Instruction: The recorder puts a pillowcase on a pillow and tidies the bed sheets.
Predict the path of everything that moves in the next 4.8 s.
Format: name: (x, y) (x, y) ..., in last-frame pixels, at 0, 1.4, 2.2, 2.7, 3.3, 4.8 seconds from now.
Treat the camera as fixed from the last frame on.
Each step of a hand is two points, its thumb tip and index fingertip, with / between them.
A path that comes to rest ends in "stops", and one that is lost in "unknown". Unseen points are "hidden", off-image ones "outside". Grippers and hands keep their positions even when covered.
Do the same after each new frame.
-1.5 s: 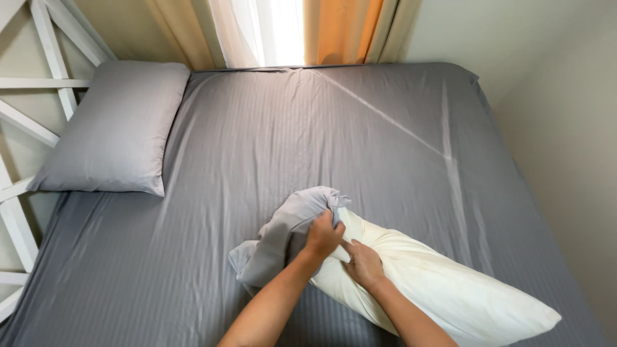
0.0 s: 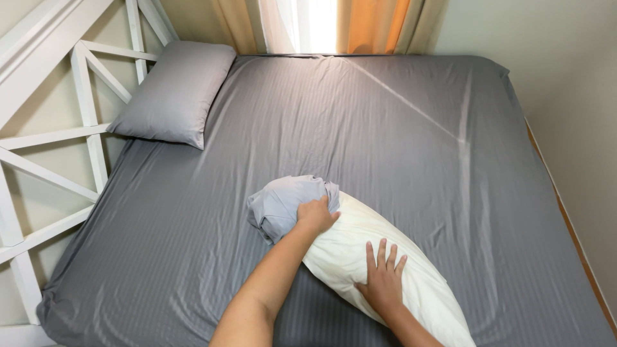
cream pillow: (381, 265) (340, 262) (367, 297) (385, 292) (390, 299) (408, 249)
light gray pillowcase: (287, 204) (269, 193) (284, 206) (299, 204) (295, 216) (301, 223)
left hand: (335, 215)/(325, 204) (271, 232)/(258, 216) (311, 229)/(311, 223) (336, 246)/(340, 238) (325, 254)/(327, 246) (338, 262)/(337, 255)
right hand: (356, 286)/(369, 241) (339, 259)/(331, 242) (323, 287)/(339, 249) (345, 263)/(345, 243) (352, 247)/(356, 232) (353, 292)/(349, 256)

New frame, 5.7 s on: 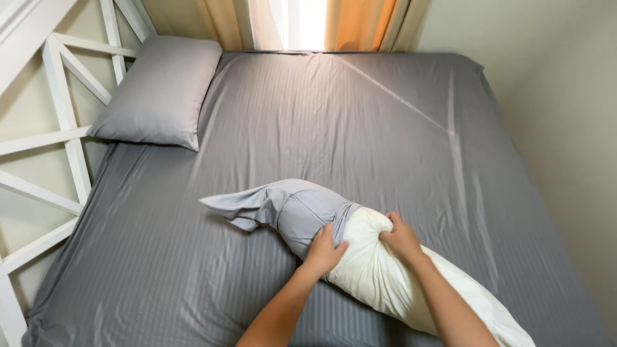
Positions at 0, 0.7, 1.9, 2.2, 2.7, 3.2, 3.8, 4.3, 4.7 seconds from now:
cream pillow: (400, 270) (420, 267) (444, 258) (443, 248) (438, 251) (453, 262) (437, 250) (446, 232) (442, 234)
light gray pillowcase: (299, 212) (310, 217) (334, 226) (332, 211) (328, 232) (321, 237) (334, 226) (335, 204) (338, 206)
left hand: (346, 242)/(331, 223) (349, 235)/(343, 223) (385, 250)/(373, 230) (366, 258)/(356, 244) (399, 259)/(395, 254) (386, 231)/(374, 222) (420, 246)/(409, 231) (364, 247)/(361, 245) (380, 262)/(375, 259)
right hand: (381, 233)/(385, 219) (384, 266)/(382, 228) (399, 293)/(405, 247) (397, 276)/(407, 232) (399, 262)/(395, 251) (432, 268)/(433, 226) (409, 245)/(407, 229) (412, 275)/(415, 247) (408, 258)/(409, 251)

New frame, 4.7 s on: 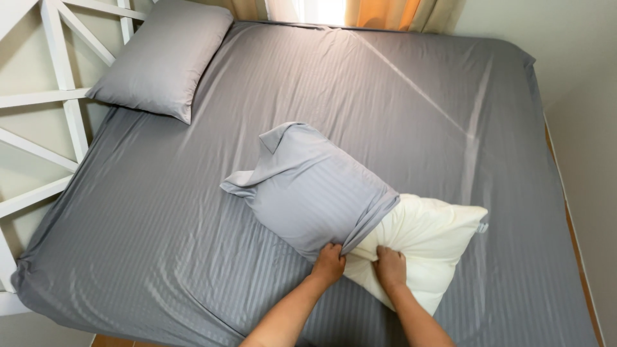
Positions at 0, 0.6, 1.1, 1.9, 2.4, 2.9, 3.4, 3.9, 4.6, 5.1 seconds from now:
cream pillow: (416, 243) (411, 254) (371, 270) (380, 312) (434, 317) (423, 301) (430, 303) (416, 280) (393, 273) (398, 308)
light gray pillowcase: (316, 191) (310, 193) (314, 186) (316, 199) (328, 207) (325, 197) (337, 203) (331, 202) (269, 267) (269, 266)
left hand: (343, 256)/(341, 251) (368, 245)/(368, 230) (302, 238)/(303, 231) (368, 244)/(369, 226) (407, 271)/(407, 266) (366, 277)/(355, 256) (356, 271)/(350, 267) (350, 263)/(355, 252) (362, 279)/(349, 266) (349, 264)/(344, 246)
right hand: (374, 259)/(378, 252) (384, 223)/(386, 228) (384, 233)/(385, 235) (361, 307)/(370, 270) (398, 269)/(418, 262) (392, 254)/(414, 240) (374, 318)/(413, 285) (395, 283)/(399, 275) (364, 292)/(360, 284) (409, 292)/(435, 266)

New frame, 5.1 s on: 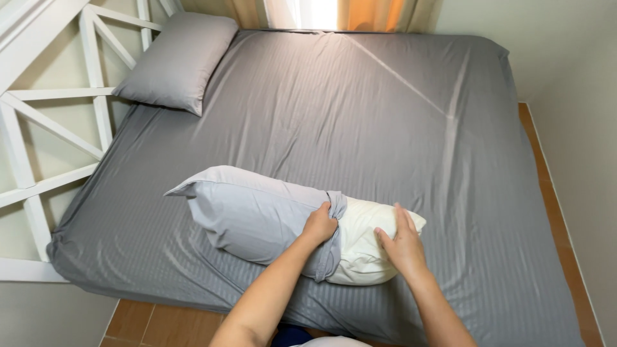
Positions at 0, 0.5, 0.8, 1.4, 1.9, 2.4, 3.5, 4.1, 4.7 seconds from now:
cream pillow: (368, 241) (364, 243) (380, 246) (382, 229) (393, 214) (373, 205) (376, 218) (376, 241) (400, 232)
light gray pillowcase: (262, 219) (262, 216) (278, 212) (289, 191) (291, 173) (288, 167) (288, 182) (305, 183) (327, 176)
left hand: (333, 218)/(329, 205) (362, 209)/(356, 211) (382, 234)/(374, 229) (341, 245)/(338, 243) (351, 225)/(349, 221) (357, 179)/(355, 163) (373, 193)/(377, 178) (353, 237)/(352, 223) (369, 234)/(362, 226)
right hand: (379, 228)/(399, 204) (374, 238)/(373, 226) (372, 243)/(372, 233) (404, 224)/(425, 211) (398, 218)/(401, 220) (387, 201)/(388, 195) (376, 201)/(369, 191) (398, 199)/(393, 191) (390, 266)/(410, 251)

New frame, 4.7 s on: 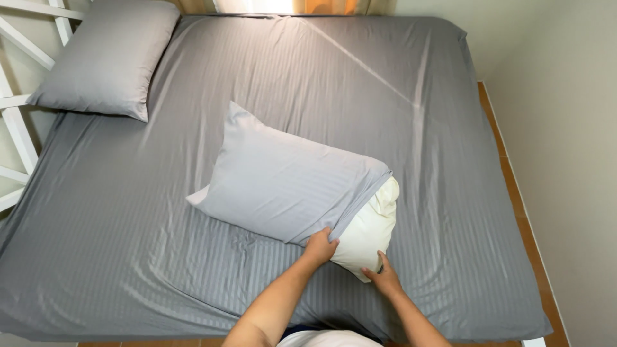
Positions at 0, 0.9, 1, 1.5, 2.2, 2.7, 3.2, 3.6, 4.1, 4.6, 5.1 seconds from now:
cream pillow: (368, 231) (374, 188) (371, 182) (368, 199) (382, 201) (373, 226) (375, 216) (366, 228) (342, 225) (370, 213) (363, 218)
light gray pillowcase: (289, 183) (296, 164) (291, 158) (290, 168) (302, 167) (314, 163) (315, 152) (343, 156) (330, 161) (338, 173) (313, 187)
left hand: (339, 239)/(331, 231) (338, 212)/(331, 207) (330, 204)/(324, 203) (355, 188)/(352, 195) (382, 183)/(390, 174) (356, 212)/(359, 193) (357, 210)/(355, 199) (364, 191)/(362, 183) (313, 200)/(313, 198) (353, 191)/(363, 196) (339, 178)/(355, 185)
right hand: (362, 268)/(379, 249) (381, 203)/(383, 192) (379, 195)/(379, 184) (352, 197)/(359, 186) (353, 202)/(351, 191) (380, 194)/(373, 192) (403, 194)/(394, 196) (373, 229)/(379, 223) (371, 223)/(366, 221) (366, 209)/(374, 189) (358, 215)/(368, 198)

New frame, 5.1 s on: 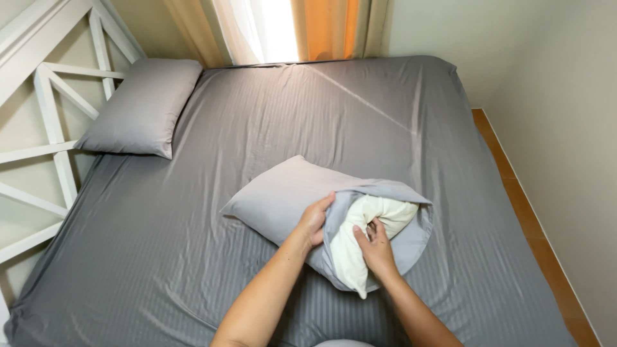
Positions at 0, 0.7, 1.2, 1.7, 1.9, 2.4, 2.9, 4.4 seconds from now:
cream pillow: (362, 231) (366, 203) (355, 209) (386, 196) (380, 183) (371, 205) (370, 207) (251, 165)
light gray pillowcase: (310, 202) (293, 192) (289, 194) (311, 187) (306, 180) (316, 191) (315, 189) (237, 209)
left hand: (334, 192)/(351, 199) (322, 198)/(330, 192) (318, 191)/(315, 192) (352, 214)/(351, 201) (325, 195)/(321, 175) (339, 181)/(334, 173) (357, 200)/(353, 182) (216, 168)/(216, 153)
right hand: (355, 227)/(366, 211) (332, 223)/(340, 209) (326, 226)/(334, 215) (350, 190)/(346, 185) (345, 183)/(346, 164) (416, 186)/(410, 178) (396, 198)/(406, 190) (253, 156)/(266, 112)

